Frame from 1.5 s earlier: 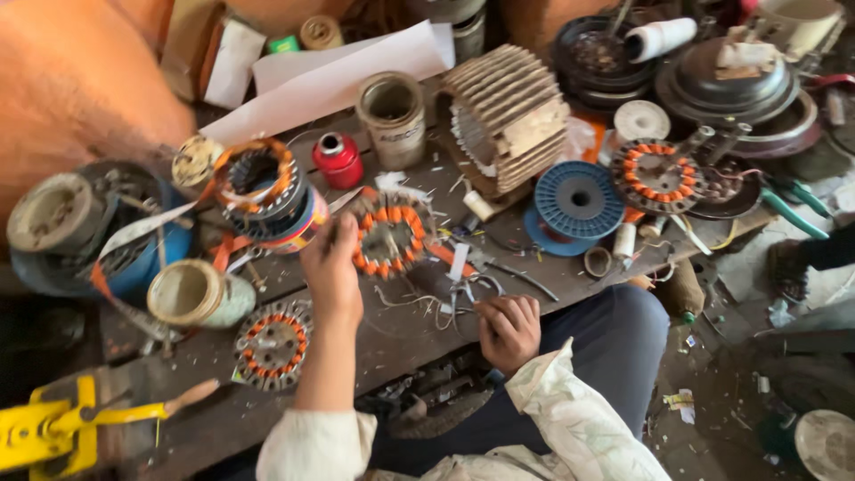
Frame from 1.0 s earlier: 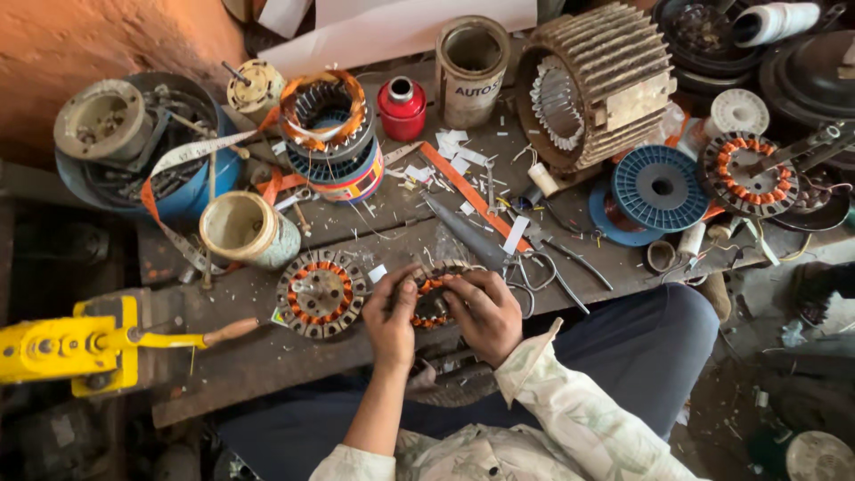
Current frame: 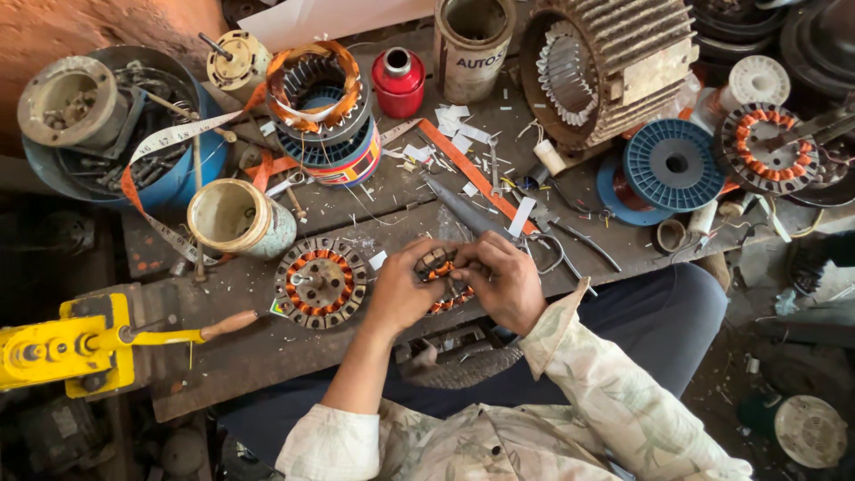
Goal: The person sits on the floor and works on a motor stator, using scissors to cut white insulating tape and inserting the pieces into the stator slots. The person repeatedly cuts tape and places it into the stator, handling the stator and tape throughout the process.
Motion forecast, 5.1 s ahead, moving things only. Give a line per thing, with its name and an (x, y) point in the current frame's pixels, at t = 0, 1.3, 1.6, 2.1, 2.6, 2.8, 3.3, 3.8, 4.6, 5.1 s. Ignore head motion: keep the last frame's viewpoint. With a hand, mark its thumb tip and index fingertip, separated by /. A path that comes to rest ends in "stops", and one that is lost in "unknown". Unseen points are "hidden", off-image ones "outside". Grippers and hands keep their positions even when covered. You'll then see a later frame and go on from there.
round stator with orange coils and shaft: (442, 278) (459, 269) (403, 294) (429, 302) (487, 279) (504, 253) (487, 296) (438, 326) (426, 317) (444, 306)
left hand: (446, 284)/(453, 248) (460, 273)/(459, 238) (384, 299)/(374, 240) (408, 309)/(411, 273) (389, 320)/(433, 277) (420, 343)/(450, 304) (433, 361)/(420, 273) (384, 376)/(440, 287) (364, 351)/(411, 273) (383, 315)/(455, 298)
right hand: (455, 276)/(461, 262) (489, 265)/(495, 240) (517, 311)/(520, 295) (500, 348)/(499, 336) (537, 312)/(512, 298) (563, 296)/(533, 315) (577, 314)/(552, 353) (611, 309)/(537, 337) (544, 341)/(549, 347) (462, 326)/(459, 285)

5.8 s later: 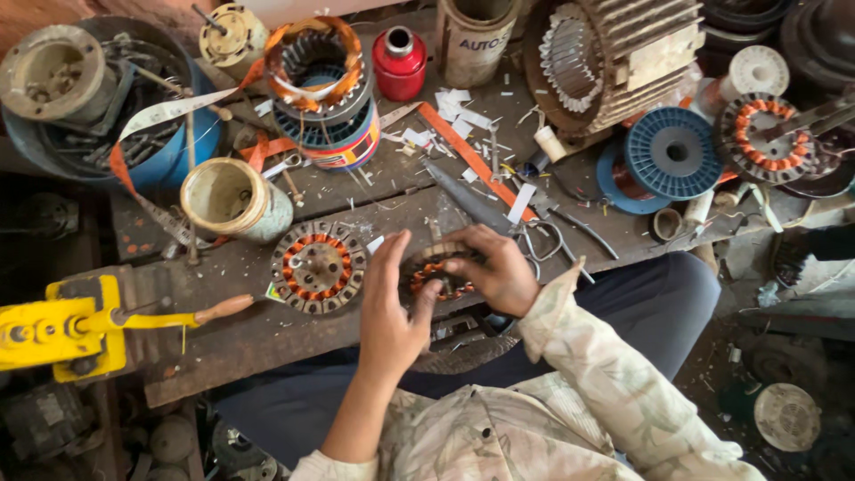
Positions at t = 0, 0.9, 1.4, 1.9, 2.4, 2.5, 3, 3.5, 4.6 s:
long white insulating tape strip: (521, 203) (521, 203) (521, 203) (521, 203) (521, 203) (521, 203) (521, 203) (521, 202) (461, 272)
left hand: (435, 280)/(403, 234) (441, 273)/(425, 221) (448, 273)/(458, 234) (446, 274)/(445, 221) (434, 269)/(430, 256) (432, 271)/(430, 255) (422, 263)/(415, 255) (428, 262)/(408, 252) (429, 306)/(420, 294)
right hand: (447, 265)/(447, 239) (458, 270)/(472, 260) (459, 273)/(467, 259) (460, 275)/(458, 263) (456, 274)/(454, 259) (455, 274)/(453, 260) (461, 283)/(458, 268) (523, 199)/(534, 176) (517, 262)/(515, 217)

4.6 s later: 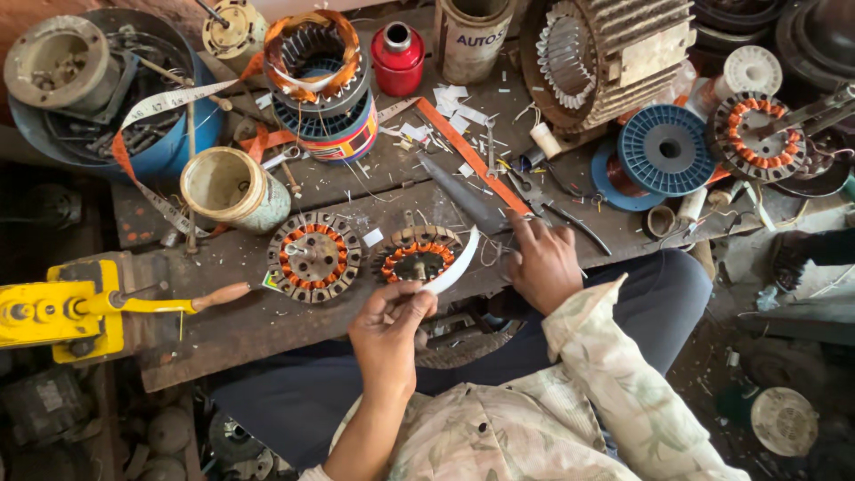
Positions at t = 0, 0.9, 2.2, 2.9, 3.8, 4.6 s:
large metal scissors: (494, 224) (525, 279) (538, 295) (497, 229) stops
long white insulating tape strip: (457, 265) (521, 193) (542, 194) stops
small white insulating tape piece: hidden hidden (518, 215) (463, 306) hidden (463, 303)
left hand: (425, 296)/(415, 285) (488, 213)/(484, 199) (516, 223)/(510, 211) (455, 314)/(452, 303) (478, 314)/(476, 306) (454, 305)/(451, 299)
right hand: (513, 256)/(512, 211) (530, 348)/(516, 284) (540, 349)/(532, 297) (514, 267)/(513, 230) (489, 317)/(489, 304) (473, 312)/(474, 300)

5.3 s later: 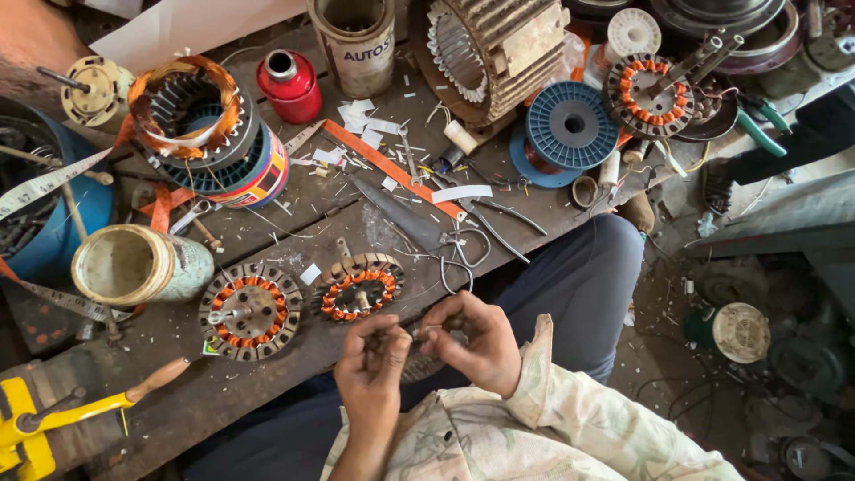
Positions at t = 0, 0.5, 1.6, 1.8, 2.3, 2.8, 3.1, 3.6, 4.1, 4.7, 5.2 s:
round stator with orange coils and shaft: (359, 289) (359, 289) (359, 289) (359, 289) (357, 286) (370, 282) (376, 284) (383, 286) (387, 288) (366, 286) (369, 290)
small white insulating tape piece: (419, 333) (422, 335) (659, 182) (667, 184) (522, 235) (376, 286) (388, 289) hidden hidden (373, 284) (373, 294)
left hand: (406, 340)/(394, 320) (414, 340)/(415, 329) (342, 320)/(328, 306) (317, 286)/(297, 259) (357, 288)/(338, 257) (368, 297)/(360, 264) (379, 297)/(368, 265) (388, 296)/(379, 266) (394, 297)/(384, 266) (376, 294)/(355, 265) (374, 301)/(355, 273)
right hand: (430, 339)/(429, 328) (432, 342)/(433, 337) (658, 200)/(650, 205) (684, 188)/(675, 189) (396, 279)/(393, 265) (393, 304)/(383, 287) (400, 293)/(399, 288) (406, 304)/(398, 287) (417, 321)/(402, 290) (388, 294)/(383, 259) (387, 303)/(384, 268)

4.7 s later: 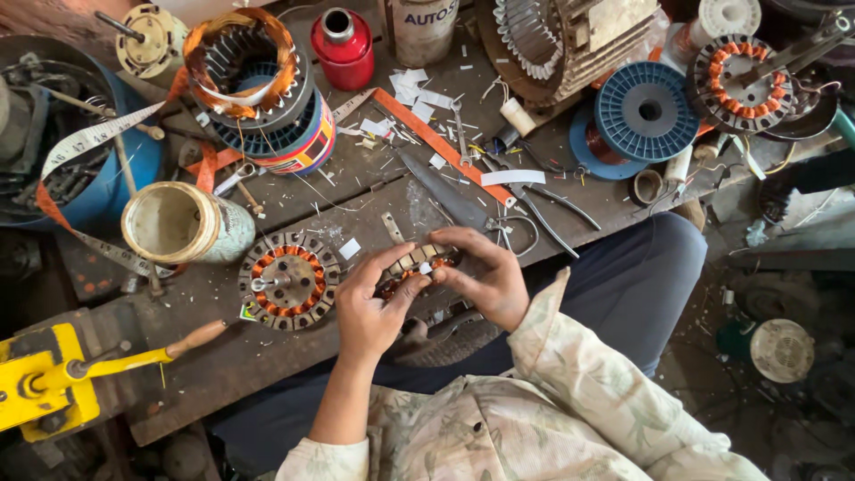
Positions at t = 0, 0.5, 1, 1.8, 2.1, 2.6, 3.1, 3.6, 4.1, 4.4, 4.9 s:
round stator with orange coils and shaft: (417, 269) (418, 271) (420, 277) (433, 264) (428, 267) (420, 269) (420, 273) (431, 308) (441, 321) (435, 315) (416, 286)
left hand: (428, 277)/(408, 245) (425, 284)/(409, 254) (423, 289)/(411, 257) (429, 280)/(434, 243) (429, 278)/(424, 242) (424, 281)/(414, 252) (428, 282)/(417, 260) (445, 317)/(424, 299) (460, 331)/(439, 325) (444, 323)/(429, 294) (420, 296)/(416, 269)
right hand: (439, 278)/(437, 241) (435, 287)/(435, 251) (440, 294)/(436, 254) (456, 297)/(445, 265) (457, 276)/(451, 259) (440, 280)/(441, 248) (438, 281)/(441, 256) (446, 309)/(458, 284) (472, 311)/(474, 313) (449, 315)/(457, 294) (440, 299)/(435, 285)

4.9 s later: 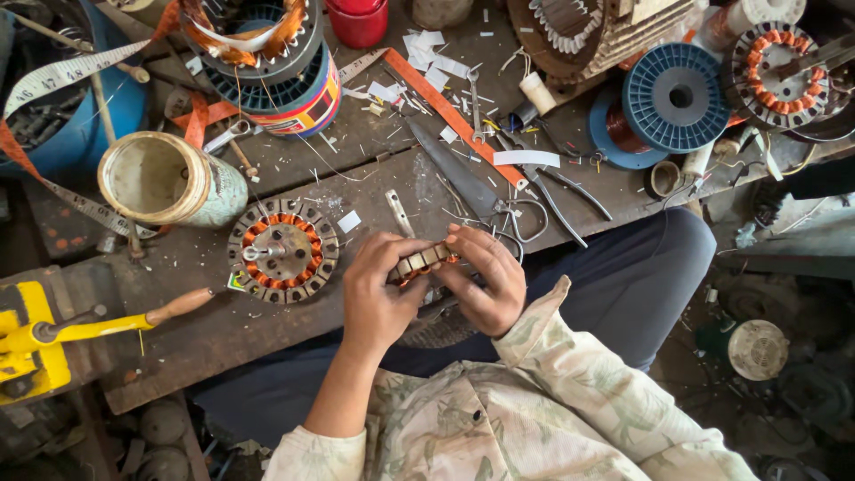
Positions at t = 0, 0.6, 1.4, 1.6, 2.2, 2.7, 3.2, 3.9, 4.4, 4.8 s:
round stator with orange coils and shaft: (421, 263) (423, 247) (433, 244) (431, 245) (433, 249) stops
long white insulating tape strip: (526, 158) (526, 158) (526, 158) (526, 158) (526, 158) (526, 158) (504, 171) (511, 168) (504, 275) (474, 218)
left hand: (423, 273)/(422, 245) (433, 256)/(418, 226) (435, 254)/(442, 220) (436, 254)/(443, 220) (423, 256)/(420, 246) (422, 256)/(417, 248) (413, 282)/(370, 260) (453, 309)/(437, 302) (489, 291)/(470, 255) (429, 249)/(421, 222)
right hand: (444, 278)/(441, 264) (455, 250)/(460, 235) (467, 252)/(454, 237) (469, 255)/(452, 241) (467, 258)/(447, 240) (478, 250)/(463, 234) (509, 159)/(507, 146) (523, 166)/(531, 142) (528, 273)/(535, 253) (506, 244)/(517, 202)

